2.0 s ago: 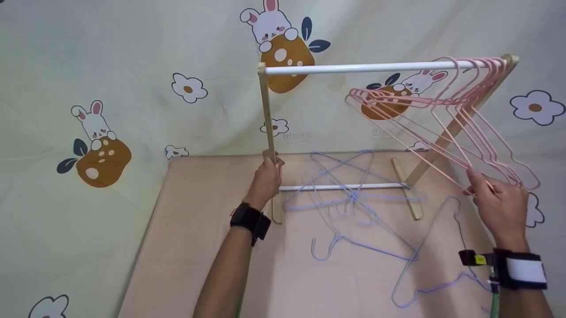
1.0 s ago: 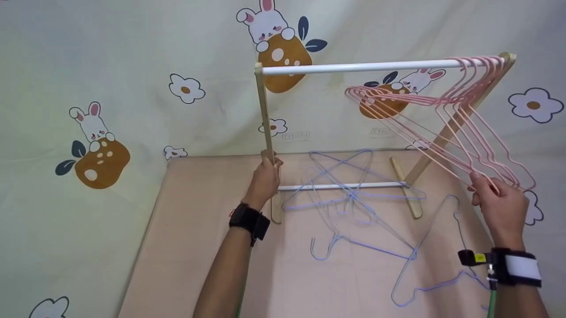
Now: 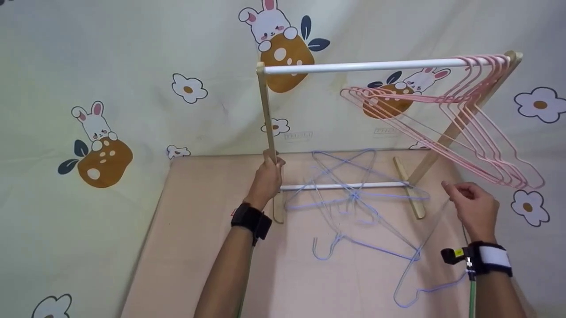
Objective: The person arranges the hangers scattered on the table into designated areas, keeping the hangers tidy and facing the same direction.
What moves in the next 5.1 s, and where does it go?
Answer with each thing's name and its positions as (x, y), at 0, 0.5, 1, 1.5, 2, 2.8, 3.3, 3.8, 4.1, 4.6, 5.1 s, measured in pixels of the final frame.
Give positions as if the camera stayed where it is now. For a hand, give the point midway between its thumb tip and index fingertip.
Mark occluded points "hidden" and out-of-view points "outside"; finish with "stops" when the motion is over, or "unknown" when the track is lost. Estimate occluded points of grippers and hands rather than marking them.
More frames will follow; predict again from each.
blue wire hanger: (440, 258) (440, 258) (440, 258) (440, 258) (432, 271) (424, 274) (399, 246) (387, 241) (382, 238) (377, 233) (368, 227)
left hand: (276, 161) (276, 160) (272, 163) (272, 188) (278, 204) (283, 207) (301, 212) (321, 238) (316, 234) (314, 227) (307, 214)
right hand: (445, 190) (429, 180) (424, 197) (439, 211) (445, 220) (449, 222) (451, 225) (439, 222) (434, 221) (428, 222) (420, 225)

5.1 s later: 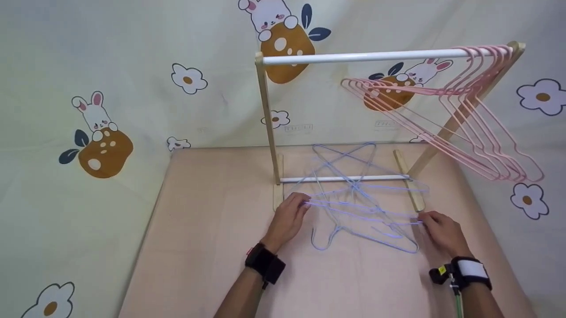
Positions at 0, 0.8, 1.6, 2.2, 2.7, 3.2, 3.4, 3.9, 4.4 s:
blue wire hanger: (367, 218) (340, 197) (332, 196) (325, 197) stops
left hand: (307, 205) (284, 189) (267, 191) (263, 195) (262, 195) (304, 188) (319, 186) (330, 180) (329, 183)
right hand: (419, 217) (432, 172) (412, 160) (411, 163) stops

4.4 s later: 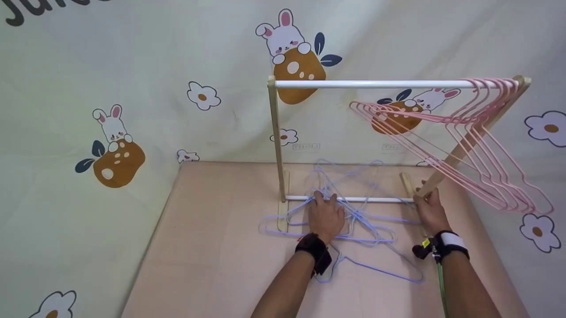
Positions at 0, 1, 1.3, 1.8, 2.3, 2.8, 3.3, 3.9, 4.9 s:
blue wire hanger: (328, 218) (316, 221) (314, 215) (311, 213) (308, 218) (295, 233) (270, 238) (244, 230) (255, 192)
left hand: (334, 203) (328, 203) (329, 203) (322, 210) (318, 218) (292, 225) (261, 225) (236, 222) (261, 167)

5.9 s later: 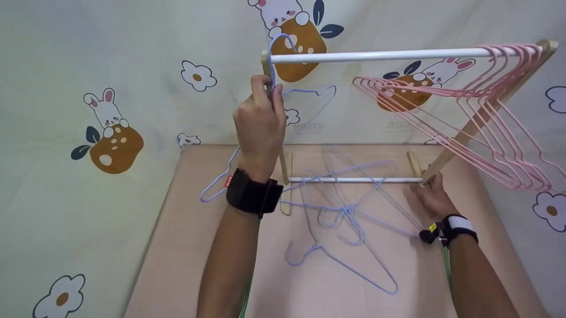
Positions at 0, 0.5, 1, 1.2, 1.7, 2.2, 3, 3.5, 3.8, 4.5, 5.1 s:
blue wire hanger: (271, 126) (272, 131) (279, 125) (283, 120) stops
blue wire hanger: (338, 237) (338, 237) (338, 237) (338, 237) (338, 237) (338, 237) (337, 235) (337, 233) (336, 233) (330, 228) (329, 213)
left hand: (273, 87) (274, 95) (273, 101) (271, 104) (295, 143) (302, 194) (311, 248) (310, 246) (309, 244) (304, 230) (309, 206)

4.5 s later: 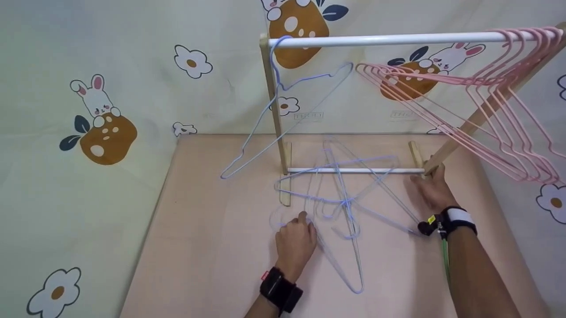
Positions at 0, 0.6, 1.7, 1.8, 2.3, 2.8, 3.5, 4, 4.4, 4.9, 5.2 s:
blue wire hanger: (331, 221) (330, 206) (318, 189) (318, 187) (320, 179) (318, 161) (302, 114) (293, 106) (294, 111) stops
left hand: (303, 222) (309, 197) (311, 182) (312, 181) (315, 172) (320, 148) (305, 93) (297, 82) (296, 88) (294, 96) (293, 97)

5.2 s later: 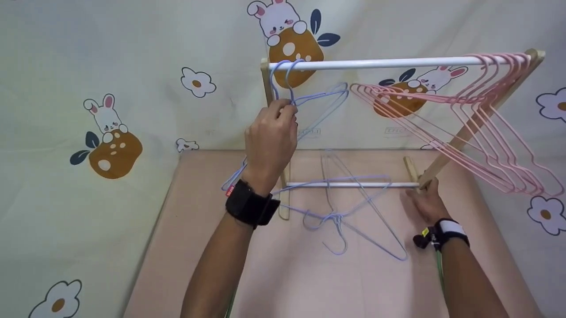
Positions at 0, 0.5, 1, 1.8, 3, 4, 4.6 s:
blue wire hanger: (355, 208) (355, 208) (355, 208) (355, 208) (354, 208) (348, 210) (338, 207)
left hand: (291, 115) (289, 118) (305, 138) (328, 183) (331, 214) (325, 208) (314, 196)

